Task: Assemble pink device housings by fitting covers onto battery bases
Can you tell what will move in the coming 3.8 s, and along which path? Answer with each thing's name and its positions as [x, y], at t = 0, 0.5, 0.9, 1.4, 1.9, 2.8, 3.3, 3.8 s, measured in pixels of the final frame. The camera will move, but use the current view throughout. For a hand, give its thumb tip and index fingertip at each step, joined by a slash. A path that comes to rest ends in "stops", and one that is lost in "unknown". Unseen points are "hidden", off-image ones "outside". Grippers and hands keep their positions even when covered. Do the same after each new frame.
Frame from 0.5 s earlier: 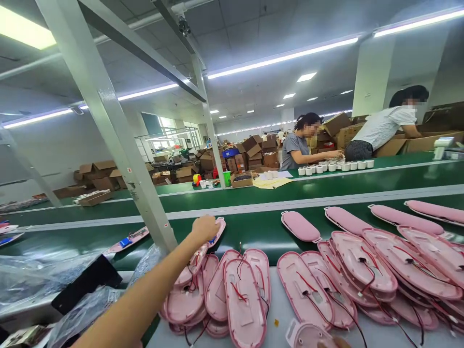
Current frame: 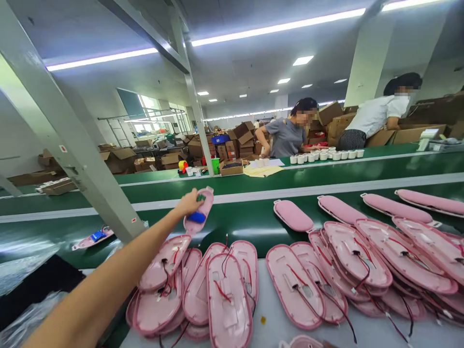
pink base with blue battery: [198, 211] [182, 293] outside stops
pink cover with wires: [228, 300] [231, 296] [232, 289] outside outside [310, 333] [325, 342] outside

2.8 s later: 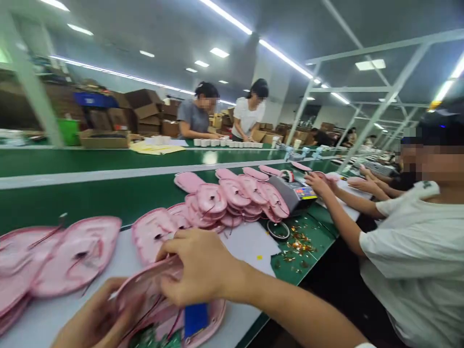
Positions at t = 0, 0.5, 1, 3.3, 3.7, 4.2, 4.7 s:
pink base with blue battery: [178, 324] [178, 324] [178, 324] [178, 324] [178, 324] [178, 324] outside
pink cover with wires: [149, 285] [160, 286] [171, 288] [134, 297] [86, 329] [76, 344] outside
right hand: [164, 281]/[166, 266] [307, 201]/[304, 205] [290, 219]/[287, 224] [198, 283]/[189, 280] [136, 341]/outside [120, 344]/[137, 344] outside/[180, 298]

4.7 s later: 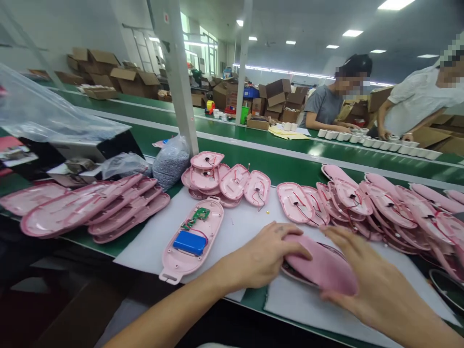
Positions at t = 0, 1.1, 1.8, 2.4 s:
pink base with blue battery: [193, 238] [248, 253] [275, 262] [276, 264]
pink cover with wires: [321, 263] [293, 165] stops
pink cover with wires: [296, 203] [290, 203] [314, 236] [285, 225]
left hand: [285, 260]/[314, 260] [225, 238]/[225, 231] [252, 231]/[259, 231] [264, 222]/[263, 209]
right hand: [324, 282]/[325, 235] [290, 189]/[294, 191] [324, 245]/[327, 227] [307, 232]/[308, 216]

